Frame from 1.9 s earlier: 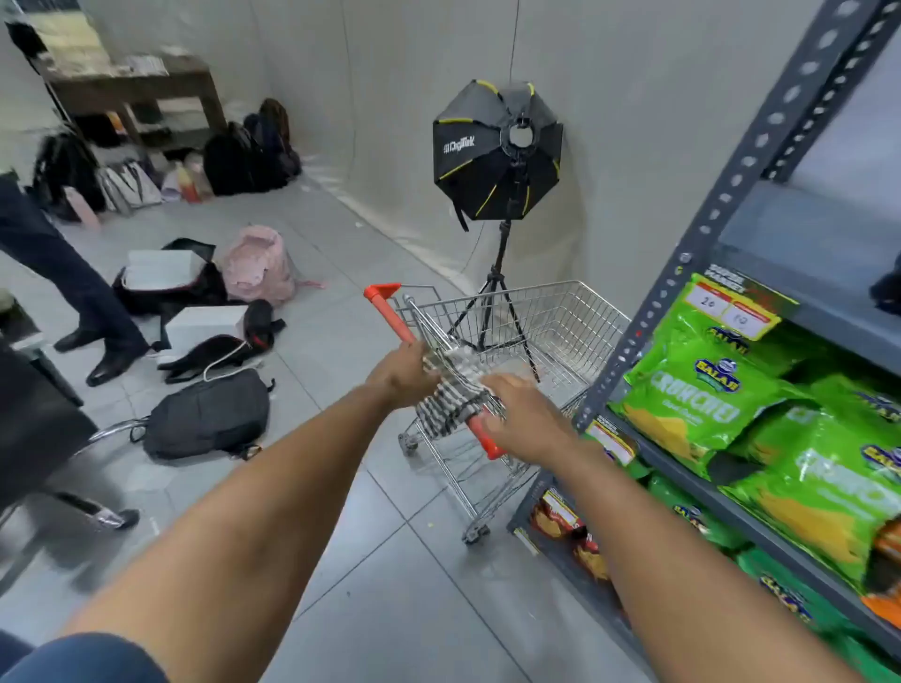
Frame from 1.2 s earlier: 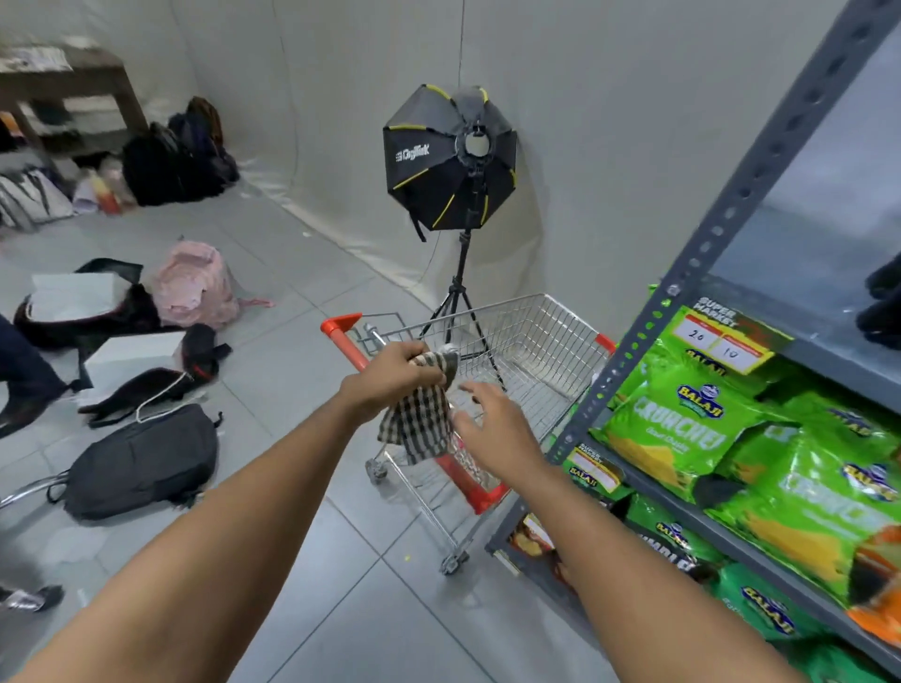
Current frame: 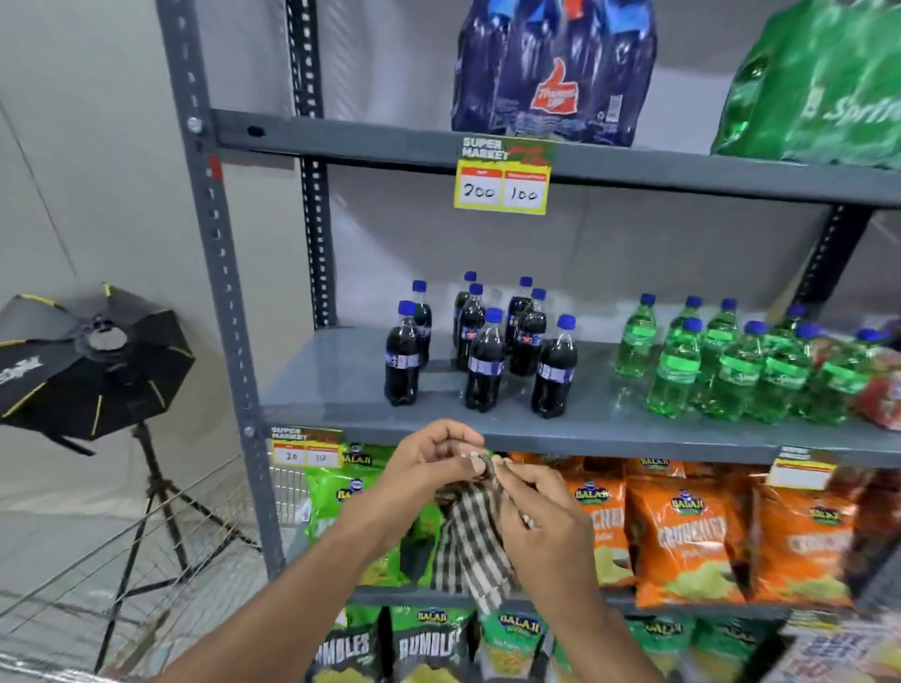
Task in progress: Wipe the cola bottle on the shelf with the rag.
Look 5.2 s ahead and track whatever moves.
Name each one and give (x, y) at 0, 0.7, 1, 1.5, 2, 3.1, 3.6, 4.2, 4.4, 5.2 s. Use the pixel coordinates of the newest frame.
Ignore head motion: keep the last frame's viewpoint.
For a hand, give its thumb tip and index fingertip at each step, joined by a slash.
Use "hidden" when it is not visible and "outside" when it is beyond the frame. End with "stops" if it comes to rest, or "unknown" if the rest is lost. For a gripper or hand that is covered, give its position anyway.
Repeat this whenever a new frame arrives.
black and white checkered rag: (472, 535) (535, 443) (526, 414) (515, 400) (508, 395) (512, 469) (514, 399) (532, 483) (559, 491) (589, 488)
small cola bottle with blue cap: (484, 365) (488, 363) (499, 355) (507, 351) (508, 354) (497, 359) (515, 367) (499, 359) (496, 354) (491, 358)
left hand: (486, 466)/(483, 449) (506, 324)/(508, 319) (513, 316)/(521, 313) (512, 298)/(545, 309) (511, 293)/(545, 305) (491, 293)/(523, 301) (517, 306)/(550, 318) (511, 297)/(527, 312) (508, 304)/(521, 311) (502, 296)/(498, 287)
right hand: (499, 499)/(495, 461) (555, 416)/(541, 392) (549, 388)/(535, 363) (545, 354)/(517, 333) (546, 348)/(521, 329) (542, 426)/(511, 400) (548, 345)/(524, 324) (563, 444)/(531, 415) (587, 456)/(561, 424) (616, 455)/(599, 418)

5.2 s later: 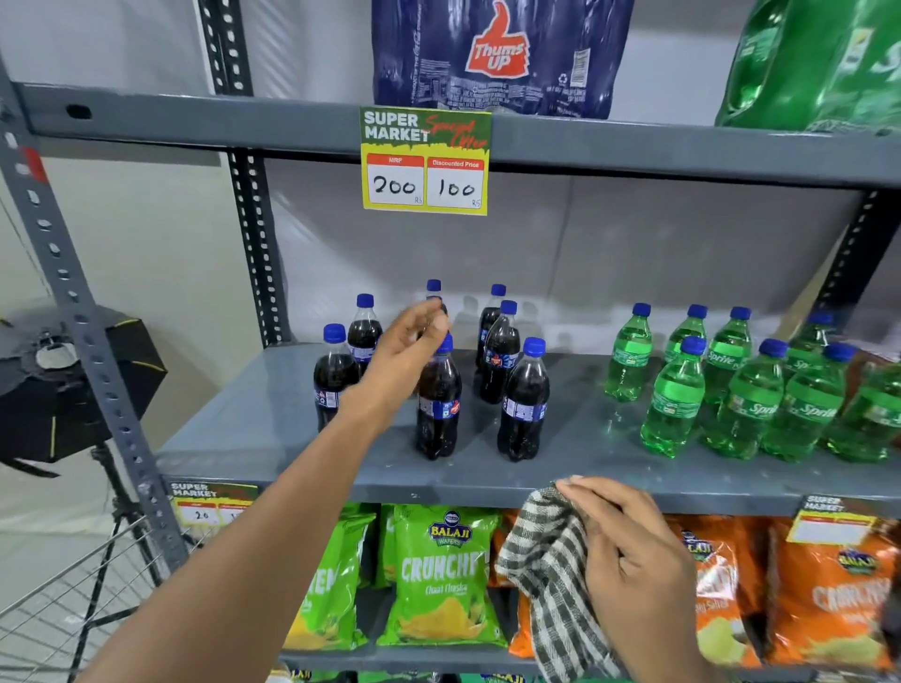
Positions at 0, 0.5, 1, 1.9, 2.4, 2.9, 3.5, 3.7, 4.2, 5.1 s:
black and white checkered rag: (552, 580) (569, 539) (560, 453) (559, 454) (547, 550) (535, 550) (540, 494) (537, 551) (555, 496) (677, 585)
small cola bottle with blue cap: (524, 403) (524, 403) (545, 388) (547, 421) (533, 410) (532, 414) (537, 407) (527, 405) (537, 413) (540, 403)
left hand: (448, 318)/(448, 305) (555, 340)/(544, 319) (556, 342)/(567, 349) (575, 332)/(606, 348) (542, 316)/(575, 330) (537, 318)/(572, 336) (548, 323)/(586, 342) (524, 310)/(563, 328) (547, 333)/(587, 352) (551, 339)/(570, 337)
right hand: (592, 527)/(565, 485) (613, 483)/(583, 444) (602, 412)/(571, 380) (604, 390)/(573, 357) (595, 494)/(548, 455) (571, 499)/(533, 468) (591, 429)/(559, 399) (581, 497)/(544, 462) (609, 425)/(583, 397) (691, 516)/(674, 494)

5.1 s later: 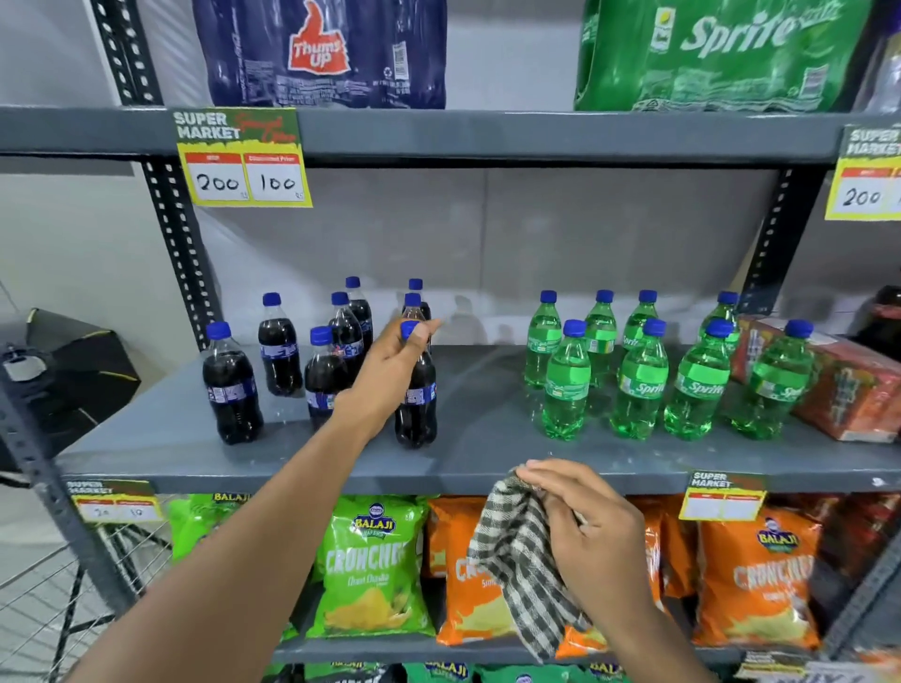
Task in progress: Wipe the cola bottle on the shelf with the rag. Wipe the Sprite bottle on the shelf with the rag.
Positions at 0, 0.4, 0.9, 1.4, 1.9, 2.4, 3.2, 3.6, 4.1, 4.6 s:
black and white checkered rag: (521, 560) (541, 560) (590, 525) (659, 529) (588, 423) (564, 484) (550, 426) (546, 528) (546, 459) (531, 413)
small green Sprite bottle: (566, 382) (566, 382) (566, 382) (568, 383) (580, 365) (553, 363) (538, 353) (527, 374) (531, 359) (526, 346)
left hand: (425, 327)/(444, 325) (431, 334)/(430, 326) (573, 336)/(560, 308) (598, 328)/(609, 329) (611, 303)/(643, 325) (555, 281)/(584, 307) (546, 272)/(573, 305) (517, 273)/(547, 305) (526, 272)/(556, 305) (531, 267)/(562, 301)
right hand: (549, 494)/(522, 472) (565, 496)/(540, 471) (626, 470)/(603, 446) (692, 480)/(670, 441) (627, 364)/(600, 340) (607, 435)/(574, 402) (598, 354)/(568, 330) (593, 457)/(568, 428) (595, 386)/(567, 361) (579, 344)/(553, 319)

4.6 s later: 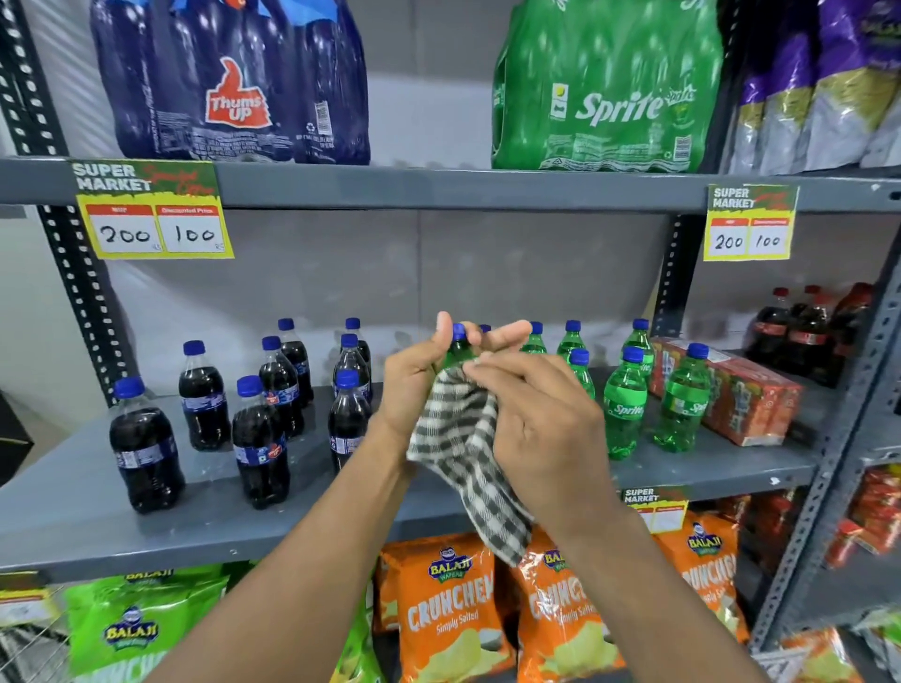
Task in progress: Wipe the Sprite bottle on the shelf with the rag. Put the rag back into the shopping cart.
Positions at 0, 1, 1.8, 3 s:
black and white checkered rag: (467, 453) (563, 580) (549, 547) outside
small green Sprite bottle: (459, 387) (507, 416) (511, 409) hidden
left hand: (459, 311)/(489, 343) (521, 356)/(533, 368) (527, 415)/(515, 383) outside
right hand: (507, 382)/(482, 360) (594, 534)/(565, 497) (575, 490)/(552, 462) outside

